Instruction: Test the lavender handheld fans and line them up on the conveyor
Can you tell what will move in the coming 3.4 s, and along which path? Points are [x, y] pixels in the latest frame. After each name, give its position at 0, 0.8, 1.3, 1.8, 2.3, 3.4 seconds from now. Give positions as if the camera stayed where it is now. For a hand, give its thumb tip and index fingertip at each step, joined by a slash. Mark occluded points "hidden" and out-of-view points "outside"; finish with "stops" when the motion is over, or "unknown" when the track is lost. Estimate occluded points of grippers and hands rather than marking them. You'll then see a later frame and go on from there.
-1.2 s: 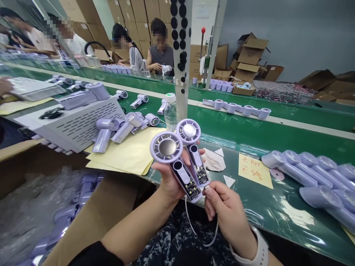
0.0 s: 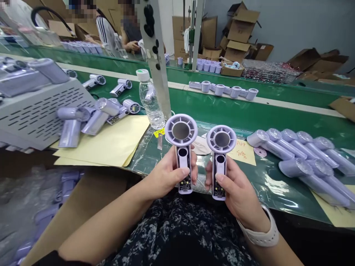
lavender handheld fan: [183, 150] [187, 152] [186, 152] [186, 153] [190, 154] [193, 160]
left hand: [192, 169]/[195, 153] [194, 161]/[193, 154] [195, 161]/[193, 156] [193, 163]/[193, 155] [199, 168]/[194, 159] [184, 157]/[194, 156]
right hand: [214, 170]/[211, 160] [215, 166]/[211, 163] [214, 163]/[209, 164] [216, 165]/[210, 164] [216, 164]/[211, 166] [229, 159]/[220, 158]

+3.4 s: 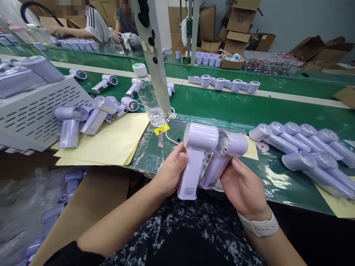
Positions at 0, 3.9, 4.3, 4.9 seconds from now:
lavender handheld fan: [69, 125] [56, 117] [43, 113] [161, 141]
lavender handheld fan: [99, 115] [99, 115] [87, 126] [205, 161]
left hand: [185, 154]/[196, 153] [95, 123]/[86, 127] [89, 133]/[78, 141] [171, 153]/[177, 143]

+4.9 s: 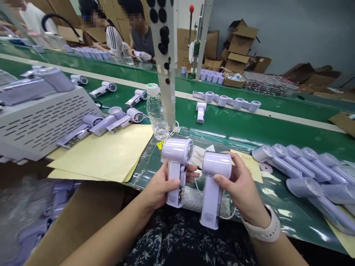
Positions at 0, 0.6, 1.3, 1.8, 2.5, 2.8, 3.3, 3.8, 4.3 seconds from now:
lavender handheld fan: [176, 170] [173, 169] [162, 163] [150, 162] [160, 172] [170, 170] [184, 168] [195, 172] [193, 176]
lavender handheld fan: [214, 186] [190, 163] [180, 154] [172, 152] [181, 160] [201, 150] [231, 175] [223, 178] [227, 177]
white charging cable: [229, 217] [223, 223] [192, 252] [189, 255] [197, 253] [232, 174] [232, 174] hidden hidden
left hand: [181, 178]/[185, 164] [155, 158]/[181, 165] [137, 158]/[175, 164] [127, 154]/[167, 164] [130, 169]/[173, 168] unknown
right hand: [212, 173]/[220, 156] [215, 170]/[216, 173] [182, 198]/[187, 215] [185, 204]/[185, 220] [201, 189]/[201, 209] [211, 186]/[210, 163] [227, 188]/[219, 175] [219, 185]/[212, 181] [222, 191]/[215, 181]

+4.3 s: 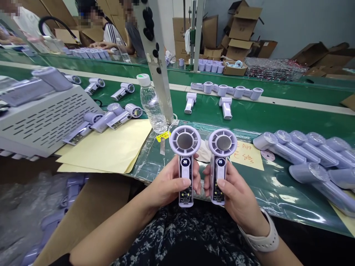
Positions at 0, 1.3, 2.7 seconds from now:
lavender handheld fan: [185, 163] [187, 165] [197, 171]
lavender handheld fan: [221, 163] [225, 169] [232, 179]
left hand: [194, 180]/[198, 160] [194, 172]/[194, 166] [195, 170]/[202, 162]
right hand: [215, 176]/[210, 168] [224, 172]/[215, 170] [241, 165]/[228, 170]

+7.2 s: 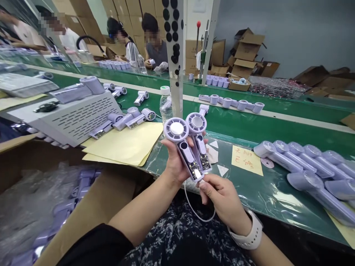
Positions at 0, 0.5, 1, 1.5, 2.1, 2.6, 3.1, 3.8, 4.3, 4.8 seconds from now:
lavender handheld fan: [184, 148] [173, 143] [176, 154] [173, 153] [194, 155] [194, 154] [189, 157] [198, 156] [199, 161] [204, 164]
lavender handheld fan: [199, 140] [188, 137] [193, 142] [216, 156] [227, 164] [226, 165] [227, 173] stops
white charging cable: [202, 219] [196, 223] [192, 216] [223, 193] stops
left hand: [165, 139]/[193, 148] [154, 134]/[183, 146] [155, 147]/[187, 156] [179, 153]/[185, 146] [202, 168]/[204, 150] [203, 167]/[202, 153] [198, 162]/[198, 153] [205, 165]/[202, 157] [204, 164]/[200, 156] [193, 152]/[201, 155]
right hand: [197, 181]/[202, 198] [199, 179]/[198, 191] [198, 173]/[196, 187] [205, 173]/[205, 157] [221, 174]/[219, 165] [221, 175]/[218, 166] [221, 175]/[217, 171] [226, 172]/[219, 172] [237, 166]/[219, 168] [237, 168]/[228, 170]

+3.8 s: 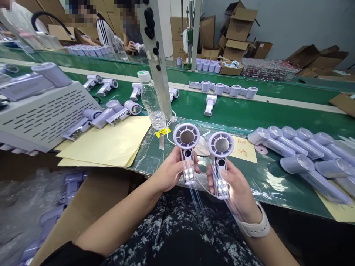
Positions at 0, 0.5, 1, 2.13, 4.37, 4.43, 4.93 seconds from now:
lavender handheld fan: [187, 151] [189, 156] [194, 160] [199, 162] [218, 178] [255, 164] outside
lavender handheld fan: [221, 163] [221, 163] [221, 166] [227, 169] [233, 161] [262, 149] outside
left hand: [195, 161]/[192, 152] [194, 160]/[191, 151] [180, 149]/[191, 150] [199, 164]/[195, 149] [224, 182]/[231, 153] [220, 181]/[227, 151] unknown
right hand: [219, 167]/[212, 167] [230, 159]/[212, 162] [231, 161]/[221, 164] [230, 158]/[223, 147] [230, 208]/[246, 140] [264, 184]/[287, 137] outside

